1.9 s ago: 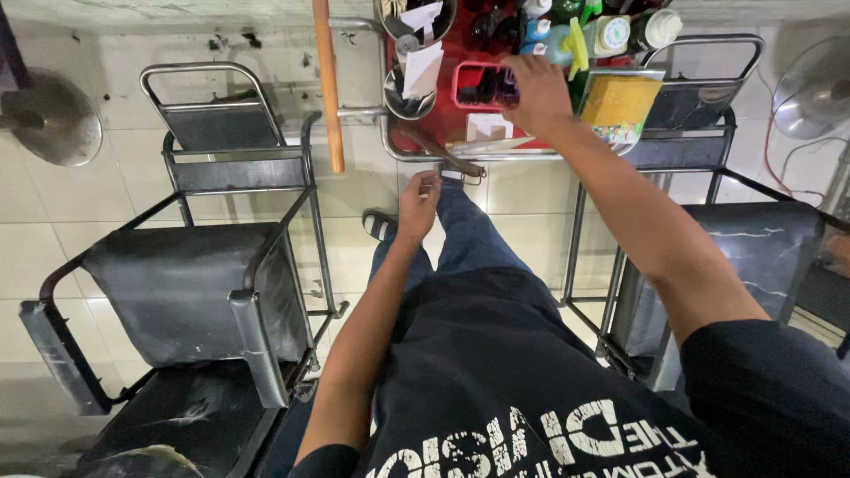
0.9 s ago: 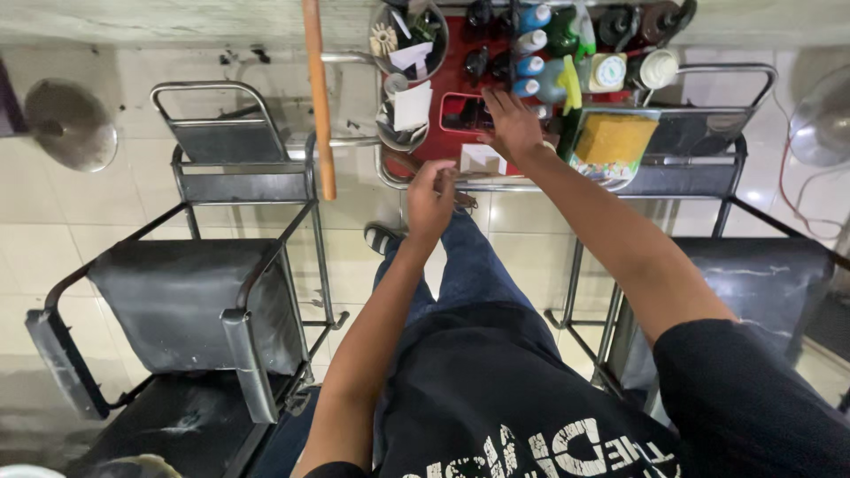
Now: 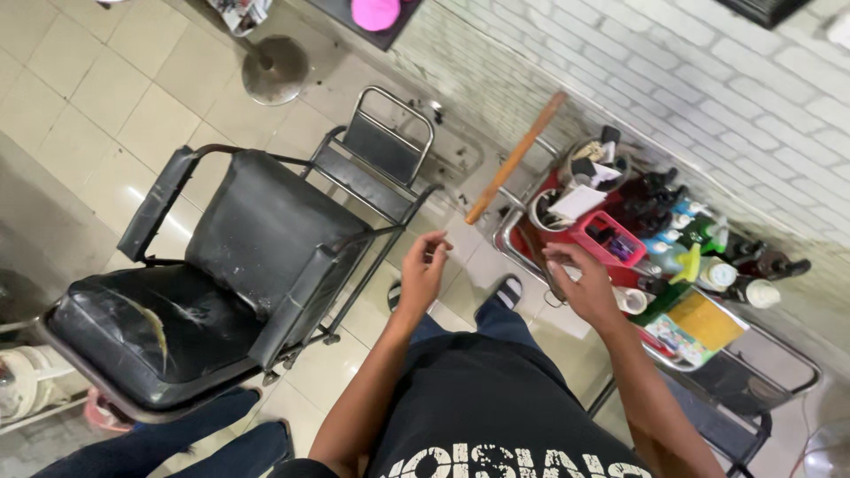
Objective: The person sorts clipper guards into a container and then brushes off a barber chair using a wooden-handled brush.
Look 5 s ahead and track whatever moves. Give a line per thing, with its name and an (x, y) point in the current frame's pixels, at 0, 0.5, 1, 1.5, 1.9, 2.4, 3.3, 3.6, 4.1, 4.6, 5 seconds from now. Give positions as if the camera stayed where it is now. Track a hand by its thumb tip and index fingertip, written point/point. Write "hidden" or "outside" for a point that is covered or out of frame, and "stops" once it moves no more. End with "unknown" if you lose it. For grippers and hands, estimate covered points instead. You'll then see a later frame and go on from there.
black barber chair with torn backrest: (246, 266) (246, 266) (252, 266) (250, 265) (252, 258) (289, 252) (287, 262) (277, 279) (266, 274) (258, 266) (236, 271)
left hand: (444, 247)/(445, 234) (184, 258)/(184, 252) (118, 307)/(79, 299) (105, 307)/(83, 298) (89, 298)/(74, 286) (150, 244)/(146, 220) (163, 248)/(147, 211) (142, 247)/(133, 212) (44, 354)/(69, 328) (63, 347)/(68, 336) (49, 372)/(54, 361)
right hand: (551, 265)/(550, 248) (452, 285)/(454, 272) (321, 336)/(320, 325) (310, 403)/(312, 388) (292, 344)/(303, 327) (280, 322)/(313, 325) (281, 331)/(314, 332) (257, 409)/(271, 401) (264, 332)/(265, 324) (243, 361)/(244, 350) (222, 386)/(225, 371)

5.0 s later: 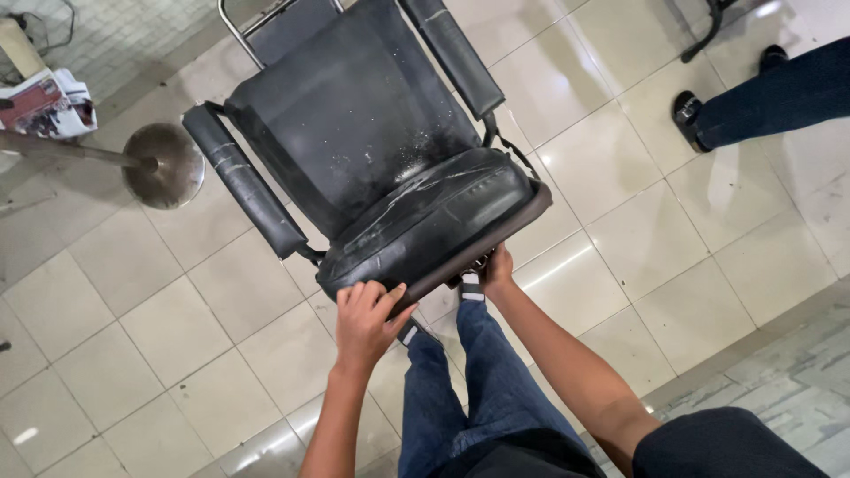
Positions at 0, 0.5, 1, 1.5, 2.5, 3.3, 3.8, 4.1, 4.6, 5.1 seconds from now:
black barber chair with torn backrest: (372, 153) (373, 160) (351, 170) (356, 167) (360, 192) (390, 174) (393, 166) stops
left hand: (414, 308)/(401, 288) (450, 364)/(453, 344) (436, 350)/(439, 334) (467, 381)/(467, 368) (478, 385)/(477, 374) (474, 408)/(475, 397) (230, 440)/(229, 424) (180, 398)/(183, 383) (104, 317)/(109, 305) outside
right hand: (504, 233)/(485, 237) (505, 246)/(487, 244) (493, 249)/(476, 246) (493, 264)/(477, 262) (534, 261)/(523, 259) (617, 315)/(613, 305) (395, 342)/(389, 336) (375, 321)/(370, 312) (258, 223)/(256, 205) (157, 154)/(162, 135)

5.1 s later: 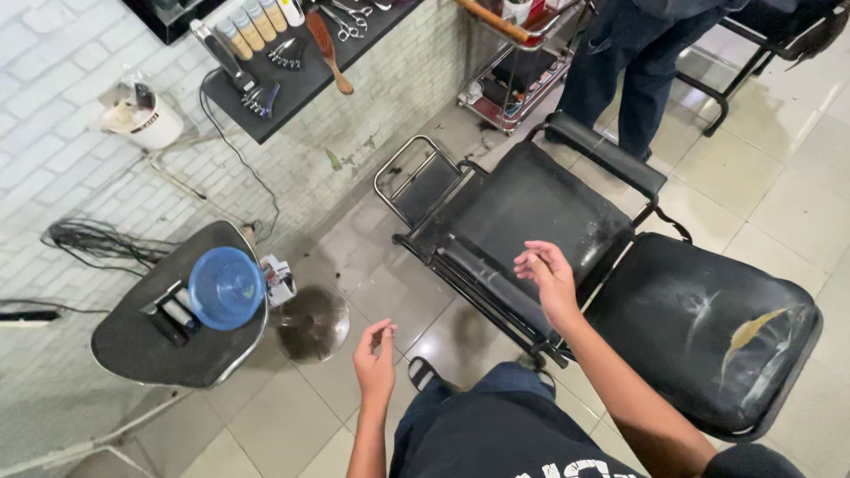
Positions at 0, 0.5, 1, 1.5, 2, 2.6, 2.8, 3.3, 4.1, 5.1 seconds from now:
wooden-handled brush: (327, 50) (327, 50) (327, 50) (327, 50) (324, 51) (523, 207) (581, 275) (643, 375) (685, 293) (739, 252)
left hand: (387, 330)/(388, 322) (389, 265)/(392, 258) (400, 230)/(403, 223) (347, 124)/(348, 123) (339, 96)/(348, 99) (464, 243)/(464, 264) (499, 309)/(492, 330) (533, 331)/(539, 338) (599, 286)/(604, 288) (554, 297)/(555, 292)
right hand: (531, 256)/(527, 244) (529, 251)/(527, 239) (549, 219)/(546, 209) (522, 191)/(521, 182) (485, 186)/(485, 179) (470, 238)/(466, 227) (522, 301)/(507, 294) (612, 415)/(596, 394) (677, 344)/(678, 327) (746, 271)/(754, 280)

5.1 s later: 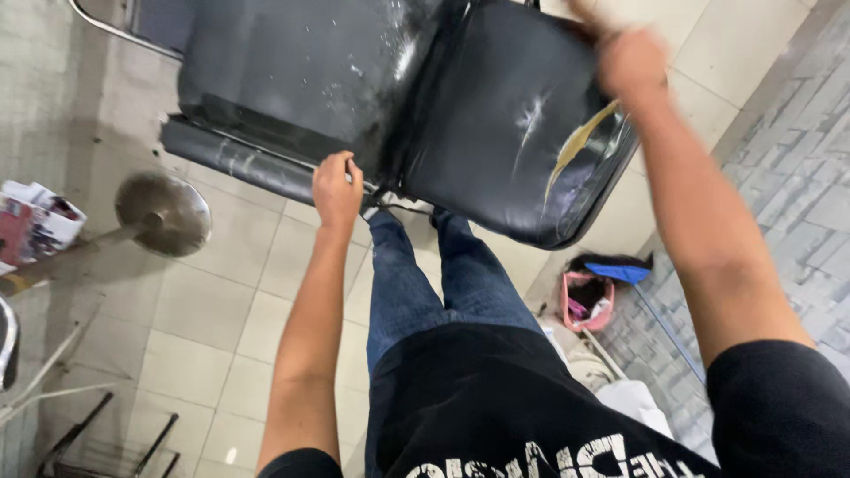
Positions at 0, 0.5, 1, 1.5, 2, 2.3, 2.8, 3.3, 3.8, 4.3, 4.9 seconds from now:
wooden-handled brush: (584, 16) outside (359, 82) (432, 25) outside outside outside (407, 111) (337, 78) (404, 60) (277, 28)
left hand: (351, 160)/(350, 154) (354, 159)/(350, 155) (353, 158)/(350, 159) (353, 164)/(351, 161) (267, 126)/(270, 124) (280, 135)/(279, 138) (284, 138)/(281, 145) (283, 139)/(280, 146) (282, 136)/(277, 146) (278, 137)/(276, 141) (274, 137)/(267, 140)
right hand: (596, 40)/(607, 51) (663, 18)/(666, 33) (399, 125)/(385, 98) (417, 81)/(430, 46) (401, 31)/outside (376, 76)/(371, 32) (394, 47)/(396, 5) (399, 161)/(419, 133) (361, 149)/(356, 113) (392, 111)/(402, 80) (331, 89)/(324, 57)

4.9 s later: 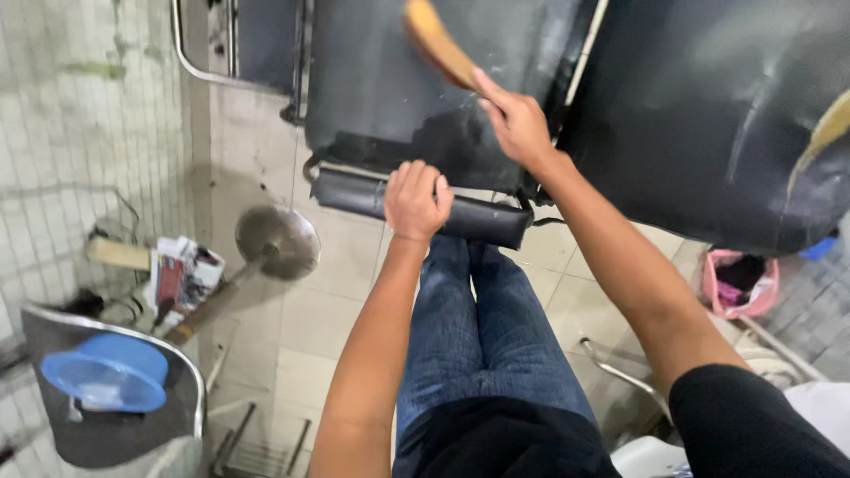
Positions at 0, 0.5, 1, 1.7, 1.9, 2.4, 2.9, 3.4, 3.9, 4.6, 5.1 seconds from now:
wooden-handled brush: (442, 50) (474, 62) (539, 31) outside (478, 43) (554, 114) (504, 285) (435, 157) (449, 227) (457, 222) (459, 222)
left hand: (444, 177)/(437, 182) (442, 179)/(431, 183) (441, 178)/(434, 182) (451, 182)/(441, 188) (455, 178)/(444, 185) (452, 205)/(449, 198) (450, 208)/(446, 194) (449, 210)/(447, 204) (448, 209)/(444, 203) (455, 202)/(465, 188) (470, 226)/(504, 201)
right hand: (485, 105)/(479, 70) (502, 116)/(494, 84) (542, 96)/(552, 57) (575, 48)/(594, 15) (521, 104)/(519, 69) (541, 169)/(558, 143) (477, 309)/(495, 303) (401, 227)/(412, 217) (427, 235)/(445, 233) (410, 232)/(431, 237) (425, 235)/(433, 239)

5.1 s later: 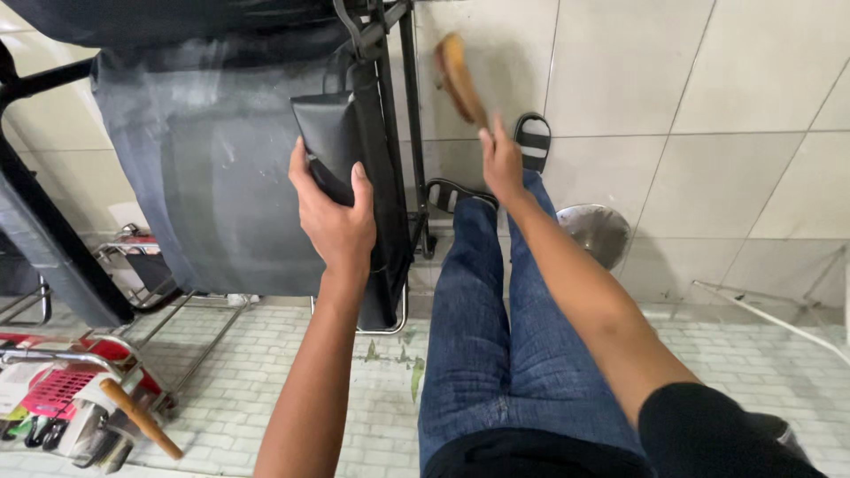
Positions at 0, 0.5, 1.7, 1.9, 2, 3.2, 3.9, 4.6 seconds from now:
wooden-handled brush: (461, 85) (429, 192) (411, 33) (412, 23) (431, 23) (437, 20) (445, 33) (447, 0)
right hand: (485, 131)/(493, 115) (461, 180)/(454, 172) (455, 51)/(458, 37) (460, 34)/(460, 19) (475, 34)/(474, 20) (467, 59)/(458, 85) (480, 31)/(501, 41) (485, 23)/(493, 61)

